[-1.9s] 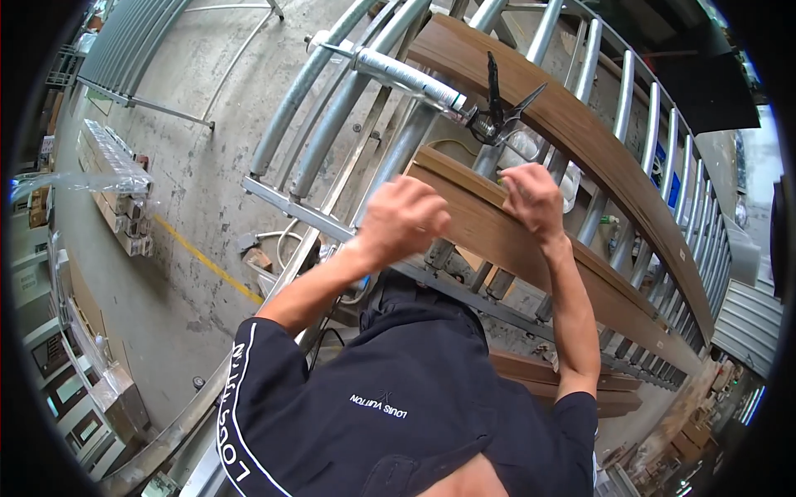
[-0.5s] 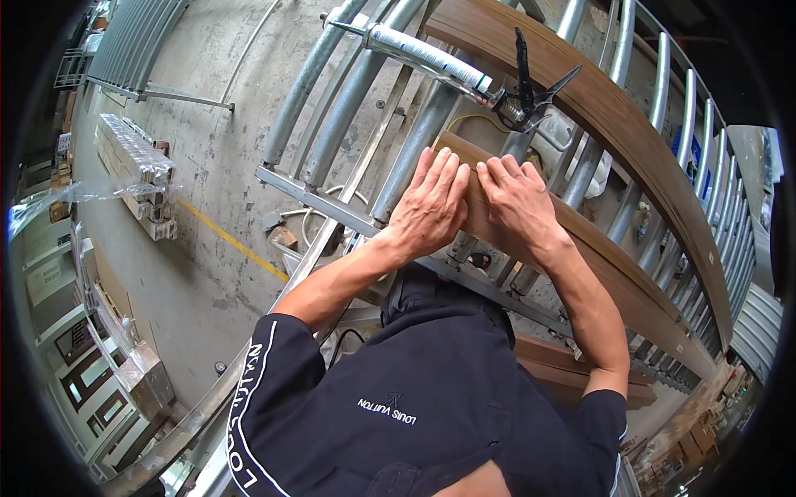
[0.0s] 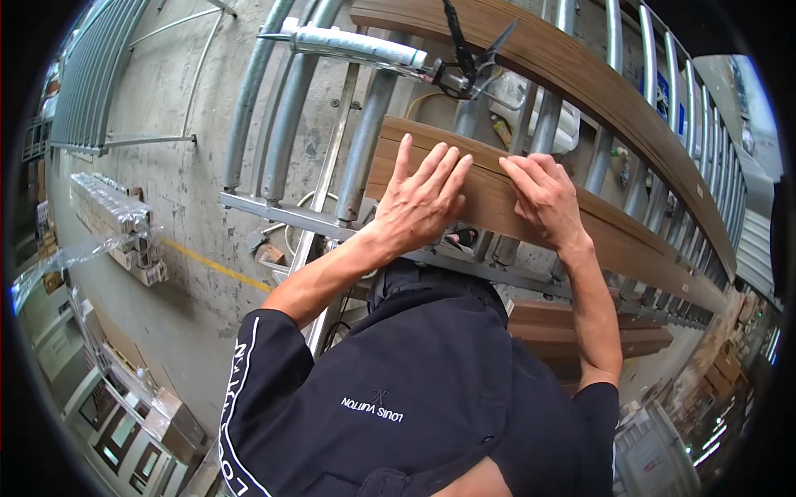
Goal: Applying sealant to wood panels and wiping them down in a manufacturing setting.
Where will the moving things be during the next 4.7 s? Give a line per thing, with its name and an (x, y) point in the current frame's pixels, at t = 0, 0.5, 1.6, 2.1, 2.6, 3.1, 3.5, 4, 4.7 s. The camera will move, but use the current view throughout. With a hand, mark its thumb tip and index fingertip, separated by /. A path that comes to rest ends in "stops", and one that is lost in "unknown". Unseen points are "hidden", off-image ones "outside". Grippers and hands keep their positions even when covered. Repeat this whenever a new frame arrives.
left hand: (453, 194)/(460, 155) (459, 184)/(468, 156) (470, 196)/(481, 168) (523, 223)/(533, 187) (516, 215)/(527, 188) (570, 235)/(585, 213) (574, 230)/(582, 211) (607, 249)/(615, 232) (618, 258)/(622, 244)
right hand: (516, 187)/(503, 161) (515, 199)/(500, 170) (548, 149)/(552, 175) (550, 213)/(556, 187) (563, 220)/(563, 192) (597, 243)/(599, 213) (595, 231)/(596, 212) (620, 242)/(623, 227) (633, 253)/(644, 237)

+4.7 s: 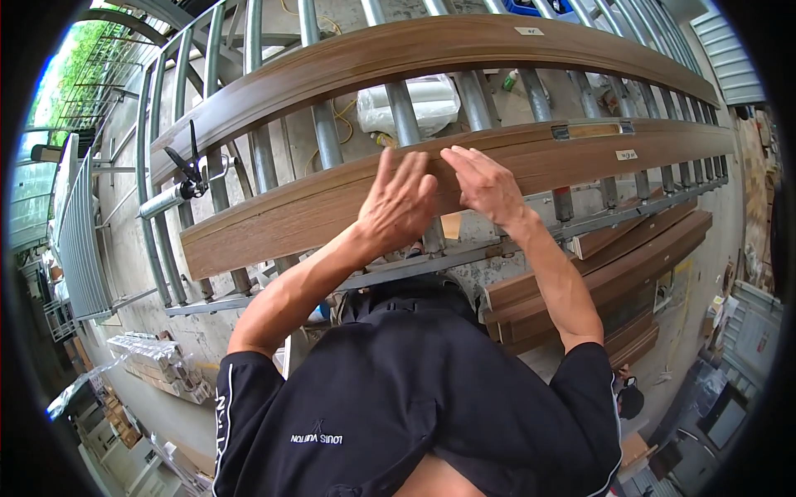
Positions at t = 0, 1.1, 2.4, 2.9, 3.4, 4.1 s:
stained white and brown rag: hidden hidden (403, 405) (402, 394) (364, 411) (347, 351)
left hand: (429, 199)/(424, 181) (488, 181)/(483, 177) (418, 389)/(421, 378) (403, 388)/(418, 385) (373, 400)/(372, 391) (355, 352)/(350, 339)
right hand: (466, 175)/(452, 149) (497, 157)/(491, 137) (357, 357)/(346, 369) (398, 360)/(386, 365) (371, 384)/(355, 377) (373, 325)/(350, 302)

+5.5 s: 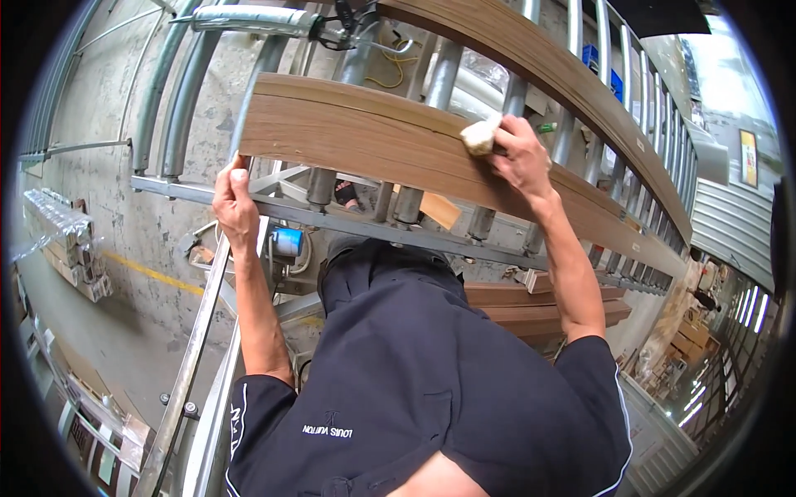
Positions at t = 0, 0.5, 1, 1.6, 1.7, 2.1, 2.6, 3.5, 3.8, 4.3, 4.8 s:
stained white and brown rag: (481, 134) (484, 132) (264, 68) (491, 34) (487, 58) (463, 49) (447, 42) (295, 327) (287, 334) (261, 297) (245, 262)
left hand: (238, 170)/(240, 153) (249, 177)/(240, 153) (257, 175)/(248, 153) (372, 157)/(365, 118) (378, 155)/(372, 115) (381, 143)/(376, 111) (391, 130)/(377, 109) (336, 301)/(311, 299) (302, 330)/(298, 330) (279, 304)/(271, 302) (273, 270)/(262, 264)
right hand: (492, 152)/(489, 132) (493, 154)/(491, 132) (231, 98)/(230, 94) (491, 55)/(498, 35) (481, 76)/(489, 58) (461, 65)/(469, 51) (457, 43)/(457, 32) (327, 311)/(311, 306) (328, 137)/(358, 151) (278, 44)/(309, 65) (262, 51)/(287, 75)

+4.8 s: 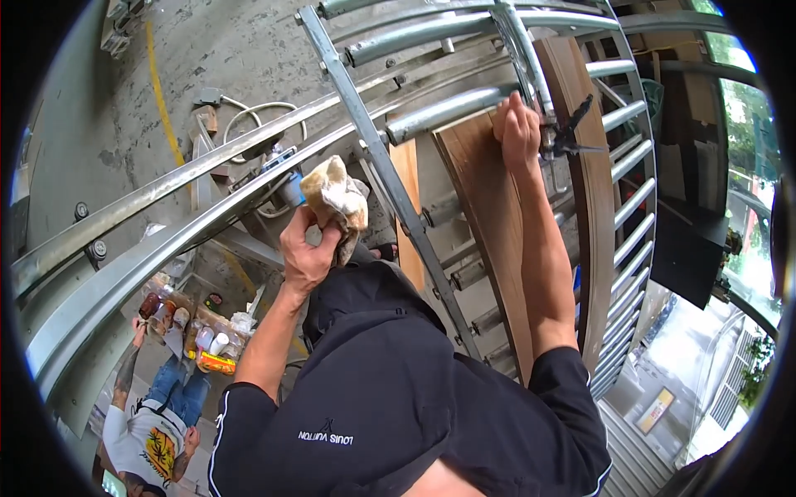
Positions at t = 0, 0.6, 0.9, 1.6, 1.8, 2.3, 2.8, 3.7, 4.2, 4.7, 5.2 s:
stained white and brown rag: (336, 199) (312, 201) (319, 210) (312, 197) (313, 192) (319, 191) (319, 204) (330, 205) (338, 212) (391, 219) (407, 205)
left hand: (331, 224)/(325, 208) (311, 222)/(306, 210) (321, 229)/(315, 214) (323, 219)/(310, 190) (325, 220)/(311, 185) (336, 229)/(324, 194) (346, 248)/(332, 214) (362, 257)/(350, 220) (366, 258)/(358, 221) (391, 242)/(415, 241) (421, 238)/(428, 226)
right hand: (515, 94)/(506, 126) (522, 193)/(531, 186) (521, 200)/(528, 200) (521, 220)/(528, 210) (519, 218)/(527, 208) (522, 239)/(528, 228) (520, 249)/(526, 238) (528, 269)/(530, 254) (523, 251)/(523, 240) (523, 250)/(524, 245) (524, 248)/(524, 251)

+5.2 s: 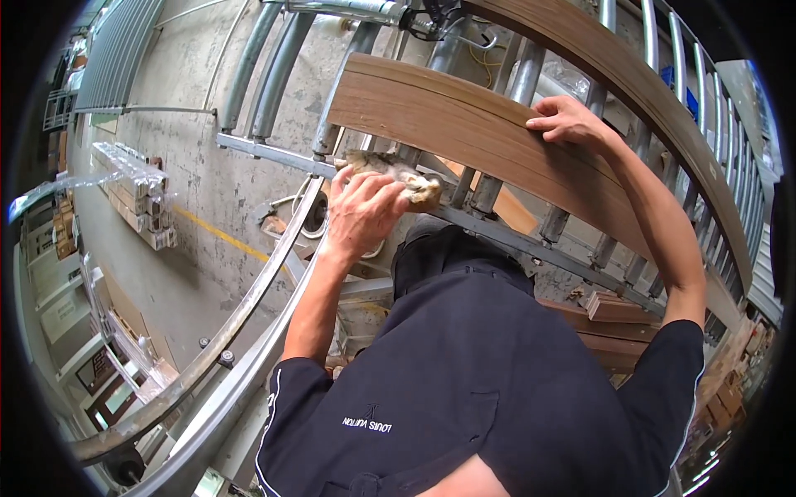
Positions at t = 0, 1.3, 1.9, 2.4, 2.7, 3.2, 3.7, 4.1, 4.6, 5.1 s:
left hand: (404, 199)/(401, 186) (516, 123)/(492, 108) (555, 142)/(533, 127) (557, 141)/(533, 123) (584, 157)/(547, 134) (584, 156)/(551, 134) (621, 176)/(593, 159) (621, 185)/(588, 157) (488, 77)/(479, 69) (483, 97)/(466, 90)
right hand: (531, 124)/(539, 127) (524, 129)/(534, 131) (569, 152)/(574, 143) (563, 144)/(571, 139) (603, 173)/(603, 165) (597, 170)/(602, 166) (636, 197)/(637, 188) (630, 193)/(633, 189) (579, 144)/(577, 133) (495, 113)/(497, 106)

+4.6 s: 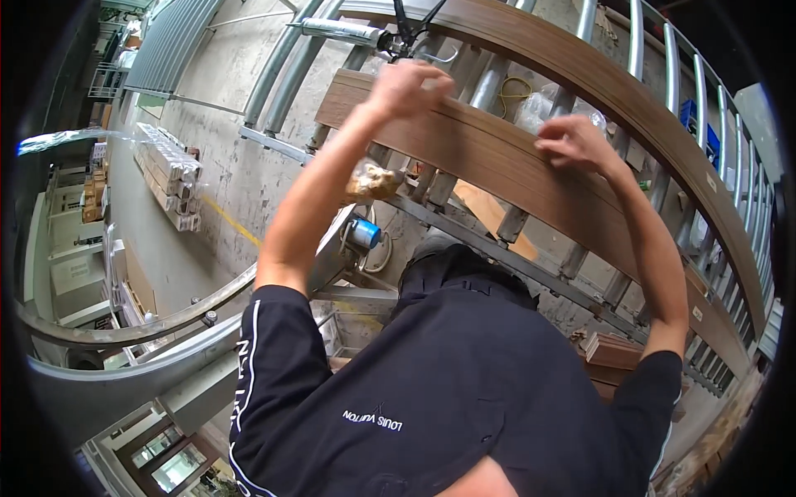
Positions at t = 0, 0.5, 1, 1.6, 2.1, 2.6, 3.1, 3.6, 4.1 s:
left hand: (446, 84)/(443, 80) (449, 105)/(442, 102) (451, 112)/(441, 108) (441, 109)/(436, 101) (408, 92)/(390, 89) (413, 98)/(398, 91) (396, 84)/(386, 88) (393, 88)/(388, 87) (385, 90)/(381, 85)
right hand: (541, 147)/(542, 138) (462, 120)/(466, 114) (459, 122)/(470, 117) (455, 120)/(465, 118) (426, 108)/(440, 105) (426, 110)/(445, 107) (428, 104)/(438, 107) (427, 103)/(443, 109) (430, 110)/(445, 108)

